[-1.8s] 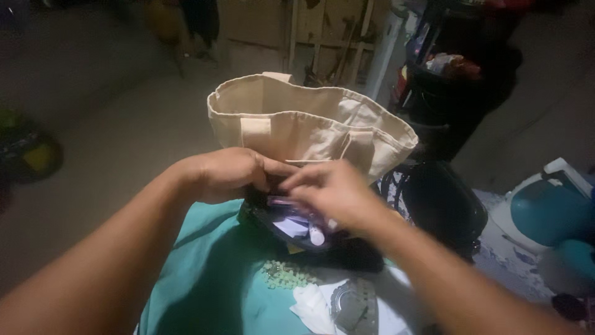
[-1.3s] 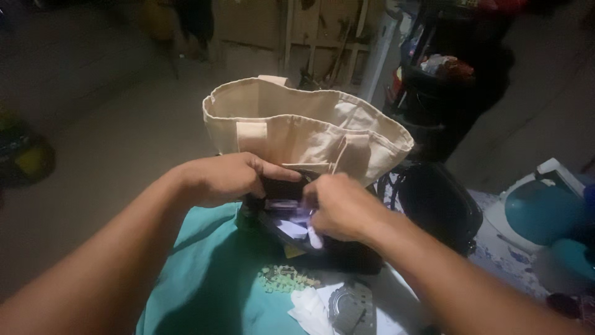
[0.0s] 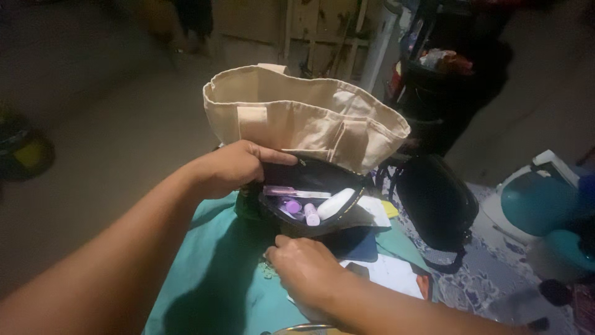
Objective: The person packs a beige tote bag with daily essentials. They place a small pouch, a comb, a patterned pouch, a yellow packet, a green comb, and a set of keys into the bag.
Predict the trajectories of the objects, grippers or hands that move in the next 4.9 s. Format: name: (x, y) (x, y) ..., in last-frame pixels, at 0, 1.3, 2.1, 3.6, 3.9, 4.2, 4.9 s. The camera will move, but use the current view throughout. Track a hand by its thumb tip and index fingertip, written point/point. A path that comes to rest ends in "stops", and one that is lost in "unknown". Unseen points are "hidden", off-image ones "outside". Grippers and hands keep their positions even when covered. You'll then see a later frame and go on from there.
pale green bead string: (269, 269) hidden (320, 211) (309, 189) stops
right hand: (289, 276)/(281, 265) (309, 287)/(302, 270) (319, 217)/(328, 210) (316, 173)/(289, 164) (324, 155)/(318, 151) (338, 189)/(329, 197) (326, 233)/(312, 219)

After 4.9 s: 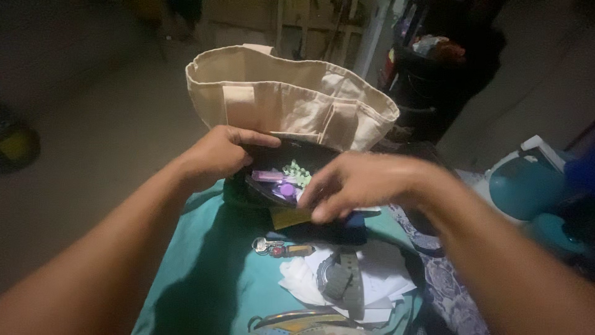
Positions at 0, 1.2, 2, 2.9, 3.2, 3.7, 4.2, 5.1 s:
green leaf-patterned zip pouch: (286, 177) (291, 184) (294, 183) (292, 174) (289, 173) (289, 175) (319, 190) (325, 196)
left hand: (245, 164)/(277, 145) (292, 180)/(284, 146) (287, 177)/(273, 159) (281, 167)/(265, 150) (275, 169)/(260, 155) (280, 171)/(270, 155) (339, 172)/(338, 143) (323, 155)/(308, 159)
right hand: (315, 218)/(302, 205) (314, 174)/(318, 166) (335, 172)/(340, 167) (310, 233)/(322, 223) (328, 230)/(332, 227) (345, 217)/(346, 182) (338, 173)/(335, 161) (336, 172)/(330, 161)

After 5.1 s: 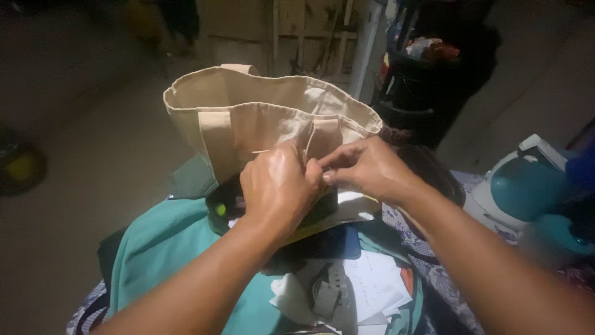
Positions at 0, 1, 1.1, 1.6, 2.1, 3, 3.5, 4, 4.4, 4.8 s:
green leaf-patterned zip pouch: (316, 205) (287, 195) (276, 197) (307, 188) (351, 48) (254, 88) (261, 123) (262, 137) (273, 132) (273, 132)
beige tote bag: (271, 119) (271, 119) (271, 119) (273, 128) (283, 138) (284, 151) (280, 143) (271, 142) (274, 141) (275, 136)
left hand: (311, 163)/(297, 168) (230, 145)/(217, 144) (241, 132)/(229, 126) (252, 152)/(249, 140) (247, 109)/(259, 110) (259, 160)/(255, 158) (254, 165)/(247, 156) (251, 157)/(244, 144) (246, 124)/(254, 120) (237, 115)/(250, 113)
right hand: (326, 180)/(320, 169) (329, 216)/(318, 171) (308, 226)/(297, 172) (345, 214)/(318, 180) (370, 42)/(364, 47) (285, 135)/(283, 92) (306, 133)/(286, 104) (299, 154)/(296, 151) (279, 140)/(279, 123) (303, 229)/(285, 231)

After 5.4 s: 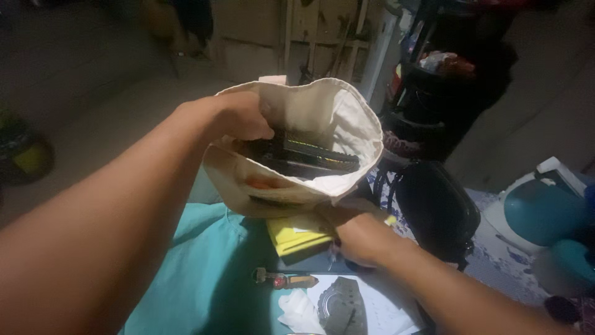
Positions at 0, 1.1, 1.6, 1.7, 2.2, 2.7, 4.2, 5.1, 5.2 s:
beige tote bag: (297, 149) (295, 135) (295, 135) (295, 135) (295, 135) (295, 135) (295, 135) (295, 168) (295, 168)
yellow packet and wipes bundle: (316, 233) (349, 241) (350, 232) (353, 230) (370, 168) (337, 124) (331, 138) (324, 69) (301, 83)
left hand: (266, 136)/(261, 127) (313, 220)/(303, 198) (305, 207)/(300, 203) (289, 211)/(284, 203) (264, 218)/(264, 205) (260, 64)/(281, 95) (288, 79)/(305, 104) (275, 155)/(272, 152) (282, 151)/(271, 155)
right hand: (333, 246)/(321, 216) (334, 230)/(335, 220) (347, 229)/(348, 215) (352, 227)/(351, 212) (375, 154)/(366, 134) (352, 110)/(341, 102) (333, 110)/(337, 102) (320, 99)/(328, 98) (311, 107)/(324, 99)

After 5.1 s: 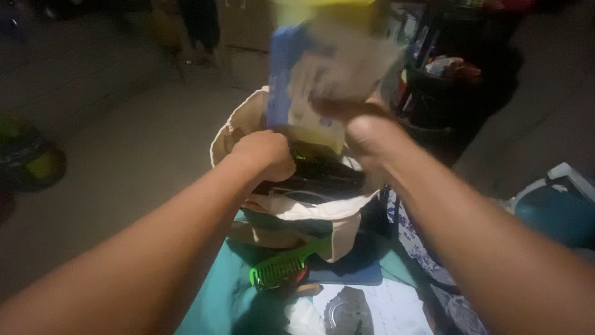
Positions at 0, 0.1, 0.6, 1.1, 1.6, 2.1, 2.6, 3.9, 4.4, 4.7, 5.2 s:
beige tote bag: (297, 177) (298, 177) (302, 179) (303, 181) (303, 171) (310, 177) (305, 171) (310, 171) (303, 192) stops
yellow packet and wipes bundle: (325, 79) (303, 93) (273, 120) (292, 145) (300, 143) (287, 145) (286, 142) (329, 163) stops
bright green comb: (288, 264) (288, 264) (288, 264) (288, 264) (288, 264) (288, 264) (288, 264) (287, 240) (310, 167) (320, 156) (342, 135)
red and yellow keychain: (297, 275) (297, 275) (297, 275) (297, 275) (297, 275) (297, 275) (297, 275) (292, 267) (312, 233) (323, 207) (309, 275)
left hand: (278, 163)/(275, 160) (285, 159)/(274, 163) (290, 159)/(281, 147) (263, 164)/(258, 152) (277, 153)/(277, 136) (294, 93)/(299, 86) (283, 101)/(289, 93) (269, 94)/(276, 85) (292, 133)/(321, 165) (302, 142)/(331, 152) (291, 206)/(290, 213)
right hand: (322, 108)/(330, 106) (314, 115)/(326, 108) (315, 138)/(297, 124) (329, 153)/(329, 154) (321, 152)/(307, 144) (317, 156)/(320, 156) (317, 155)/(314, 151) (298, 247)/(241, 210) (334, 165)/(294, 146) (353, 156)/(300, 114) (364, 139)/(348, 135)

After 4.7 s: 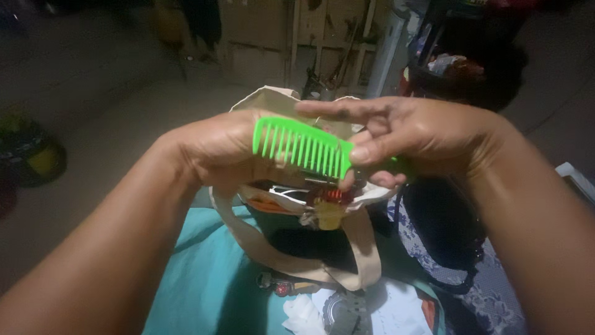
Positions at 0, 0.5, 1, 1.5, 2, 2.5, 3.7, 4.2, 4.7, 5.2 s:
beige tote bag: (307, 186) (307, 186) (307, 186) (308, 179) (309, 181) (304, 180) (309, 174) (315, 186) stops
bright green comb: (325, 153) (347, 132) (356, 97) (358, 118) (345, 134) hidden (323, 142) (323, 142) hidden hidden
red and yellow keychain: (328, 203) (313, 270) (279, 318) stops
gray wristwatch: (345, 313) (345, 313) (345, 313) (345, 313) (345, 313) (345, 313) (345, 313) (337, 296) (328, 278) (321, 130)
left hand: (308, 138)/(336, 149) (295, 201)/(294, 209) (310, 247)/(309, 246) (297, 141)/(315, 138) (299, 146)/(311, 146) (295, 148)/(310, 138) (300, 220)/(302, 195) (310, 154)/(311, 149) (267, 85)/(282, 66) (311, 112)/(315, 87)
right hand: (359, 153)/(305, 111) (369, 137)/(352, 133) (360, 105)/(359, 93) (363, 122)/(361, 107) (371, 134)/(361, 122) (311, 150)/(318, 140) (340, 132)/(344, 125) outside/(342, 329) (351, 275)/(322, 273) (359, 109)/(330, 98)

